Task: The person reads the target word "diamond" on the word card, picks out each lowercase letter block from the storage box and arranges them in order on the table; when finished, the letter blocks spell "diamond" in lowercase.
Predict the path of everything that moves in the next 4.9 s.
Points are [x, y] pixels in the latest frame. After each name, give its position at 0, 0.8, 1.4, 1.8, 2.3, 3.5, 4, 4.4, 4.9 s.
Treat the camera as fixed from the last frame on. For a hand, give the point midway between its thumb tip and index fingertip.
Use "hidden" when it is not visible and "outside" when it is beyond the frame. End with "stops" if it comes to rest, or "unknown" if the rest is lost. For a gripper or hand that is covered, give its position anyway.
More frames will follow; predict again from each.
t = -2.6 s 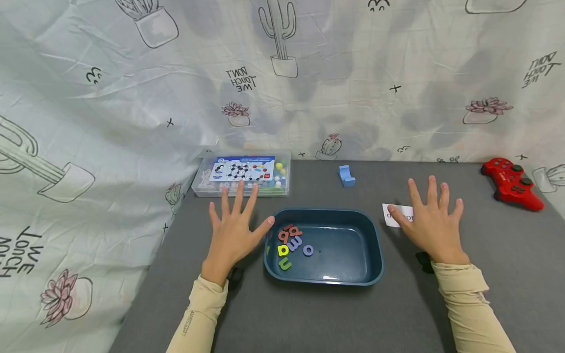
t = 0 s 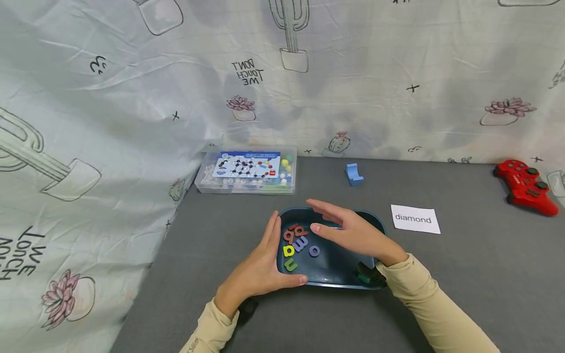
red letter d block: [300, 231] [300, 231] [300, 231] [298, 235] [296, 238] [308, 240] [324, 235] [339, 236] [365, 234]
right hand: [308, 215] [292, 230] [291, 241] [290, 240] [288, 244] [299, 241] [317, 238] [334, 238] [360, 237]

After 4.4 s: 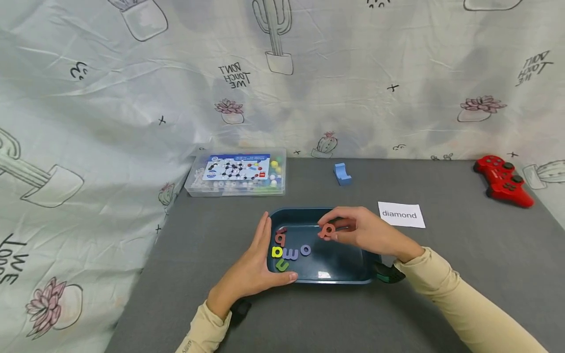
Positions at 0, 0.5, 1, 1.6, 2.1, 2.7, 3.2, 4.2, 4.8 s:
red letter d block: [328, 231] [353, 228] [374, 230] [389, 223] [388, 227] [389, 228] [388, 239] stops
right hand: [322, 234] [348, 231] [371, 233] [384, 226] [386, 224] [388, 230] [389, 241] [388, 244] [391, 216]

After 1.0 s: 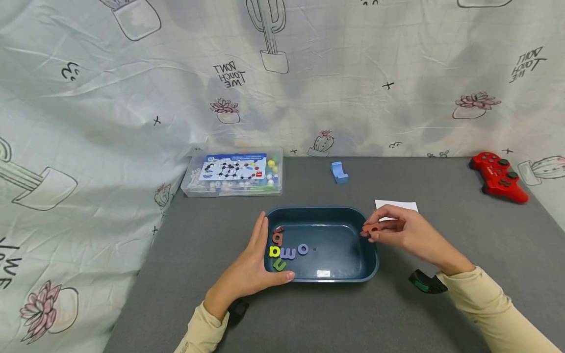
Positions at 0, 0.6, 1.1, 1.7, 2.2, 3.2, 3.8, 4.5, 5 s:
red letter d block: [371, 228] [385, 221] [384, 225] [385, 226] [385, 237] stops
right hand: [368, 231] [381, 224] [383, 222] [385, 228] [386, 238] [385, 242] [388, 214] [335, 206] [296, 217]

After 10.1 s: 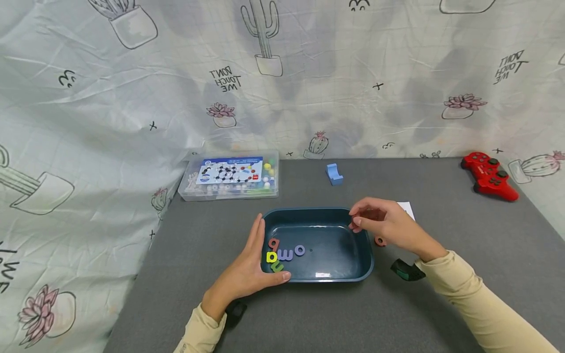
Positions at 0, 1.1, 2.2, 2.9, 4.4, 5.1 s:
red letter i block: [352, 226] [377, 223] [391, 238] stops
right hand: [351, 221] [374, 227] [388, 241] [387, 242] [389, 234] [362, 203]

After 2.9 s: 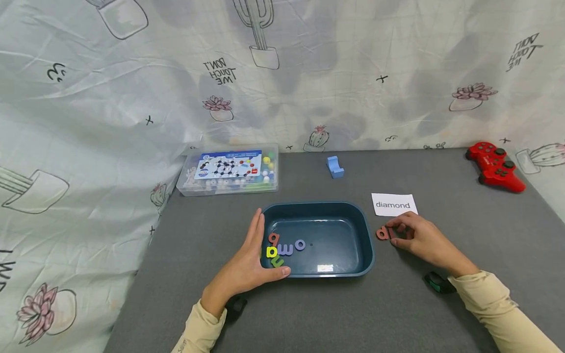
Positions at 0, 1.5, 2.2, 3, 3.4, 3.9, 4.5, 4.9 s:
right hand: [388, 237] [390, 229] [362, 198] [308, 200] [290, 216] [276, 245] [269, 258] [269, 263]

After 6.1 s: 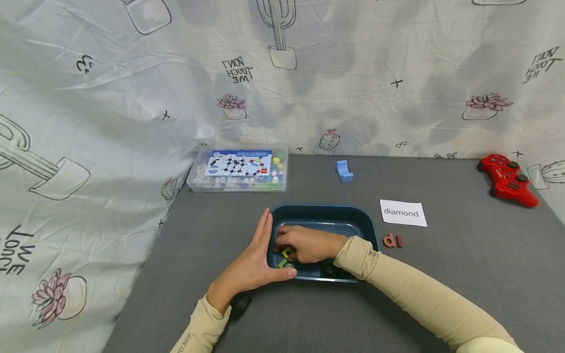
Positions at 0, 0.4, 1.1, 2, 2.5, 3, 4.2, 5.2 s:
yellow letter a block: [288, 252] [289, 248] [288, 244] [310, 231] [332, 225] [358, 223] [401, 228] [410, 235]
right hand: [278, 259] [279, 254] [277, 245] [302, 237] [325, 231] [352, 228] [397, 231] [409, 239]

